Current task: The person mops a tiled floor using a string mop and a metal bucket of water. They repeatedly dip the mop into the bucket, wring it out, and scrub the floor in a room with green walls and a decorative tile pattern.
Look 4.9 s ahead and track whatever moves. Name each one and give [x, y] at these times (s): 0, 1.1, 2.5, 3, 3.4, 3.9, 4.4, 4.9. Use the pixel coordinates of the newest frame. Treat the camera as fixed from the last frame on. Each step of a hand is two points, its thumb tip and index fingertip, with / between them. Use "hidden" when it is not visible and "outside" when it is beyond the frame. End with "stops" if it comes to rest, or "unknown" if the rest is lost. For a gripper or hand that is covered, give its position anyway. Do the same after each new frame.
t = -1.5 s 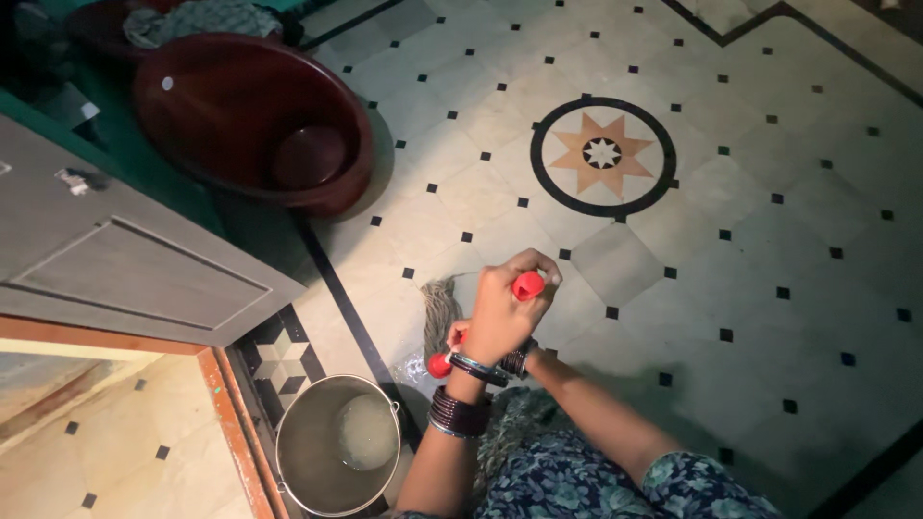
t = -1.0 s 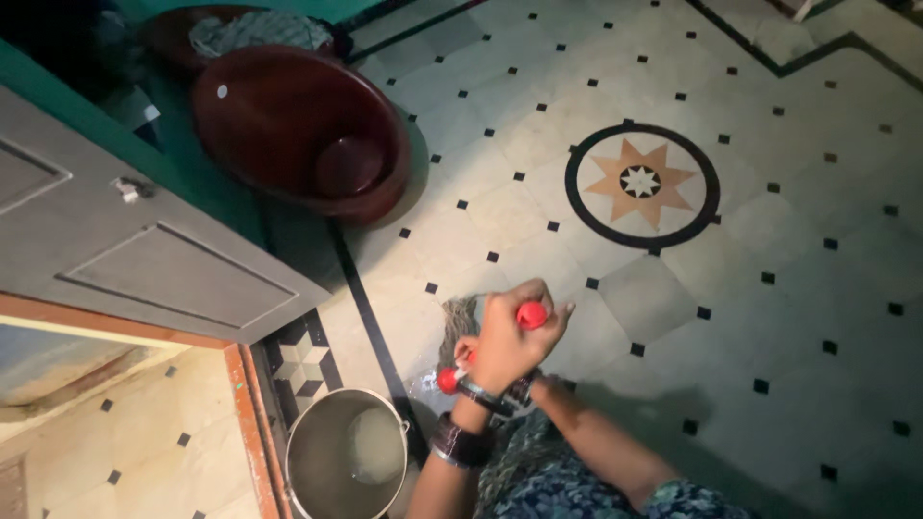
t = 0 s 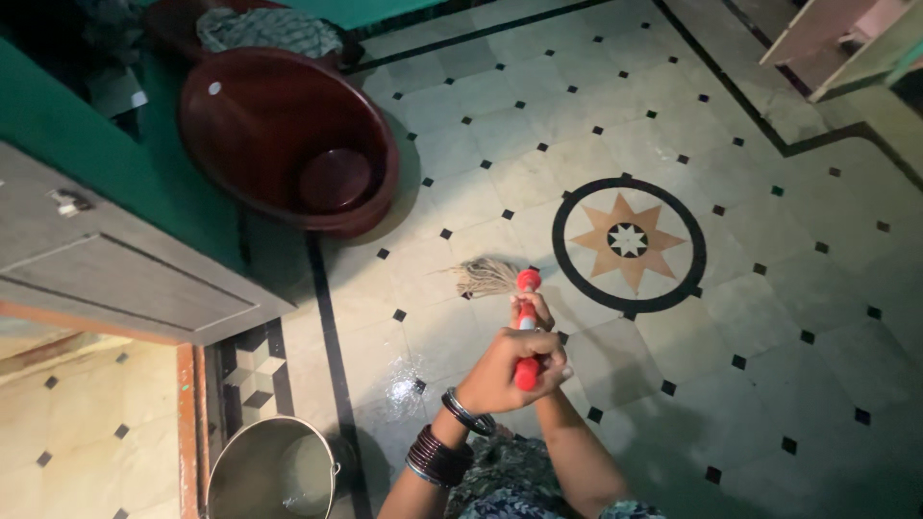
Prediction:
string mop with red and white handle: [526, 313] [428, 373] [351, 334] [350, 319] [341, 323] [325, 329] [289, 296] [332, 291]
left hand: [565, 373]/[550, 372] [528, 341]/[511, 345] [404, 319]/[390, 339] [416, 322]/[410, 327] [371, 325]/[353, 337] [347, 306]/[320, 332] [376, 348]/[349, 360] [404, 296]/[402, 304]
right hand: [511, 311]/[520, 304] [420, 391]/[418, 378] [363, 351]/[353, 333] [367, 346]/[355, 330] [349, 349]/[358, 338] [325, 331]/[323, 330] [306, 286]/[299, 286] [347, 315]/[349, 296]

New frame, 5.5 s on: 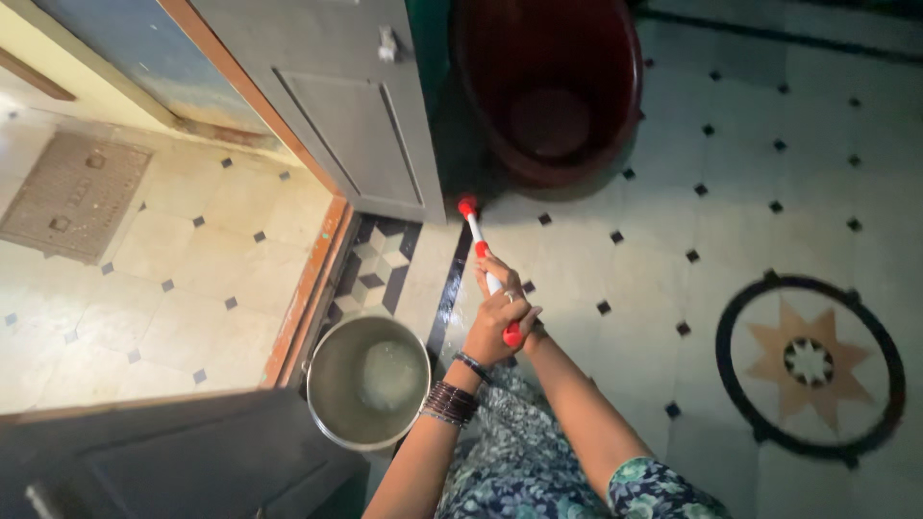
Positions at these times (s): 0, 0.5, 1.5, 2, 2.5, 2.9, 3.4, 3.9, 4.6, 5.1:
string mop with red and white handle: [483, 252] [456, 154] [434, 132] [459, 137] [401, 169] [330, 161] [325, 168] [334, 189] [330, 203] [325, 194]
left hand: [537, 315]/[521, 318] [477, 164]/[474, 162] [516, 137]/[498, 148] [471, 85]/[463, 89] [393, 99]/[393, 119] [394, 145]/[384, 158] [328, 113]/[324, 126] [336, 179]/[327, 179] [278, 165]/[275, 182] [315, 183]/[306, 192]
right hand: [480, 287]/[487, 264] [459, 200]/[466, 175] [437, 144]/[430, 136] [463, 135]/[451, 139] [410, 213]/[413, 203] [325, 189]/[323, 171] [323, 192]/[323, 193] [341, 211]/[346, 207] [343, 225]/[344, 217] [328, 217]/[332, 208]

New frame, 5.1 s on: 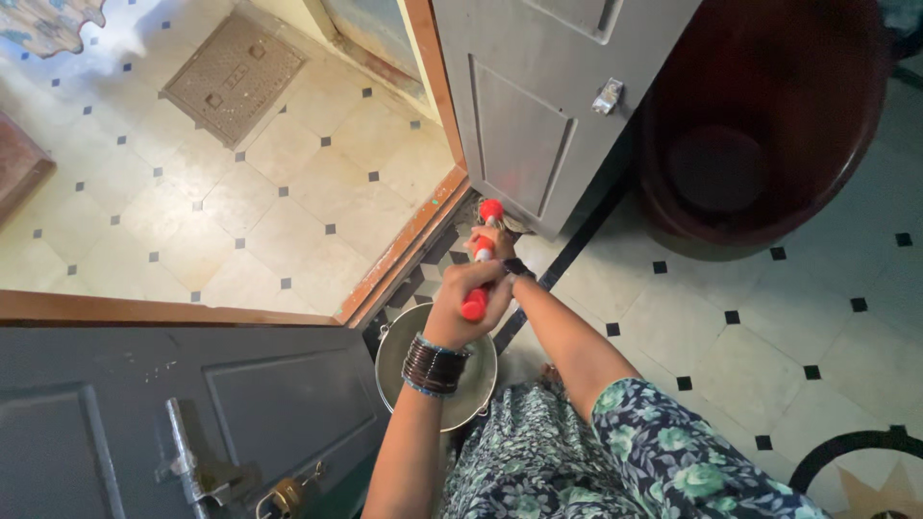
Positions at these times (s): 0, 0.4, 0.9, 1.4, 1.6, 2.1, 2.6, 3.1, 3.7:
string mop with red and white handle: [485, 245] [482, 254] [497, 278] [492, 269] [521, 284] [687, 399] [800, 391] [898, 374] outside
left hand: [511, 283]/[496, 289] [508, 284]/[495, 289] [528, 318]/[507, 335] [524, 308]/[509, 319] [567, 317]/[554, 320] [799, 469]/[787, 439] [688, 413]/[700, 377] [768, 426]/[767, 394] outside
right hand: [465, 244]/[471, 235] [469, 262]/[476, 257] [479, 279]/[482, 274] [477, 253]/[479, 258] [502, 269]/[496, 263] [628, 352]/[653, 329] [768, 391]/[778, 419] [768, 466]/[855, 440] [709, 451]/[758, 447]

